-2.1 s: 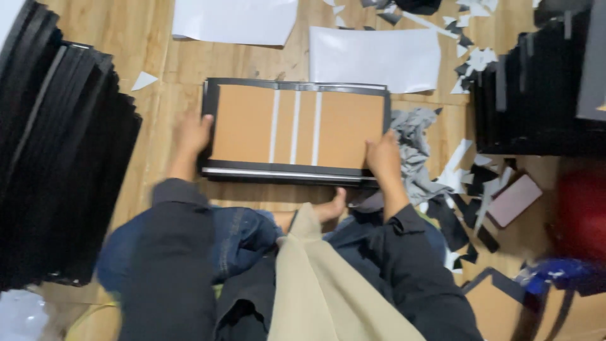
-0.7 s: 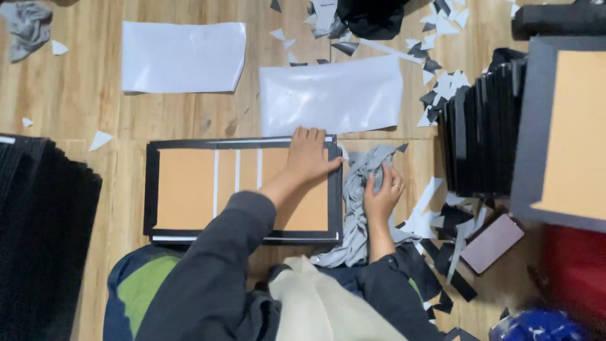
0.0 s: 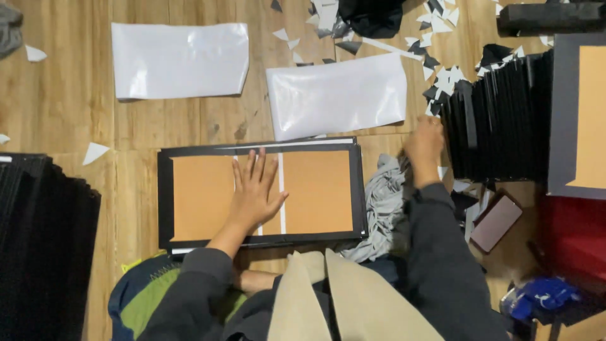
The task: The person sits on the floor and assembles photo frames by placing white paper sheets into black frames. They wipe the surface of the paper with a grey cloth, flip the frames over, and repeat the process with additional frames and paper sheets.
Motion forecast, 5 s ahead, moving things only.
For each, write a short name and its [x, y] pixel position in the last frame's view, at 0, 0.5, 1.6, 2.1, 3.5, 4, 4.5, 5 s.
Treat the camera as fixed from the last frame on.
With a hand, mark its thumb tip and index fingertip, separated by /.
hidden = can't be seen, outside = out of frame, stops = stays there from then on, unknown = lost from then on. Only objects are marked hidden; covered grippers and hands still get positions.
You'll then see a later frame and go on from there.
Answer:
glossy white paper sheet: [337, 96] [335, 88] [329, 164] [265, 198] [259, 188] [265, 184] [258, 190] [256, 185]
grey cloth: [383, 207] [383, 207] [383, 207] [383, 207] [383, 207] [383, 207] [383, 207] [408, 178]
left hand: [288, 193]/[277, 158] [285, 194]/[272, 159] [146, 172]/[145, 173] [150, 186]/[151, 182] [158, 168]/[159, 158] [167, 160]/[167, 150] [195, 183]/[186, 168] [182, 190]/[158, 174]
right hand: [416, 138]/[421, 120] [413, 68]/[417, 65] unknown

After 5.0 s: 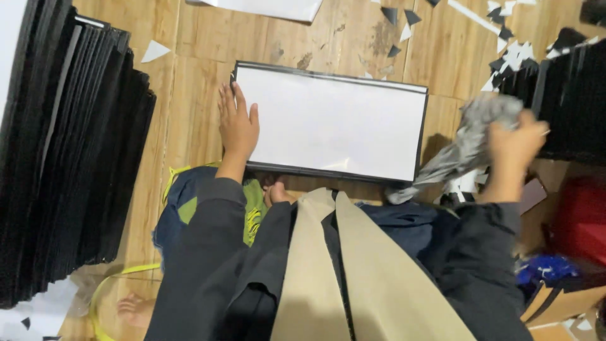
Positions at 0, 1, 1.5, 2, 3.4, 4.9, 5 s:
grey cloth: [471, 137] [417, 130] [385, 120] [355, 125] [343, 167] [462, 152] [462, 152]
left hand: [255, 106]/[235, 85] [248, 99]/[236, 78] [246, 99]/[235, 80] [247, 96]/[237, 77] [248, 98]/[233, 77] [281, 97]/[255, 63] [305, 88]/[289, 65]
right hand: [494, 130]/[508, 122] [418, 116]/[429, 105] [363, 116]/[356, 96] [336, 105]/[339, 117] [306, 156]/[303, 140] unknown

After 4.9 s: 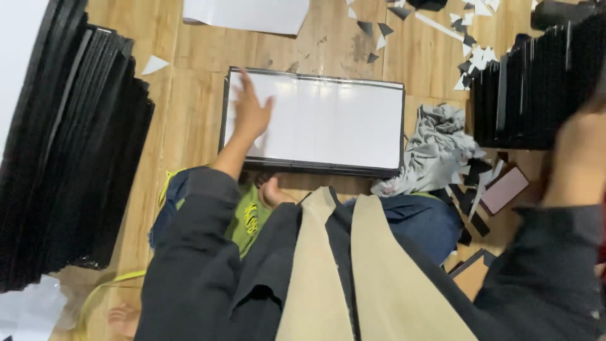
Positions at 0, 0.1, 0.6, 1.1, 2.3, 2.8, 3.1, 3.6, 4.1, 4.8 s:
black-edged brown cardboard frame: hidden [567, 81] [295, 123] [320, 122] stops
glossy white paper sheet: [246, 13] [246, 13] [246, 13] [246, 13] outside [322, 106] [365, 103] [321, 136] [321, 125] [318, 125]
left hand: [270, 99]/[246, 69] [290, 80]/[275, 67] [223, 110]/[207, 99] [243, 106]/[228, 90] [268, 109]/[247, 78] [255, 81]/[234, 86] [222, 63]/[206, 63] [234, 111]/[228, 107] [223, 103]/[240, 81] [232, 102]/[243, 85]

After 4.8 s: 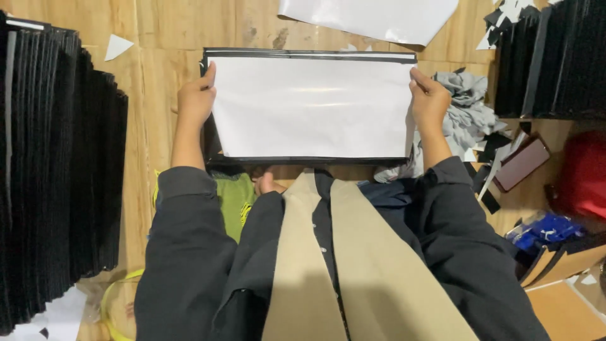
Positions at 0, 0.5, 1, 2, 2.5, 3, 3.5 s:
grey cloth: [462, 118] [462, 118] [462, 118] [462, 118] [462, 118] [455, 117] [313, 132]
left hand: [208, 91]/[218, 66] [211, 93]/[211, 69] [203, 92]/[215, 66] [296, 75]/[302, 55] [238, 75]/[225, 49] [242, 110]/[231, 83] [229, 106]/[228, 80]
right hand: [414, 83]/[413, 72] [410, 83]/[412, 70] [413, 80]/[409, 72] [315, 64]/[341, 33] [394, 67]/[421, 42] [505, 93]/[507, 81] [249, 144]/[247, 111]

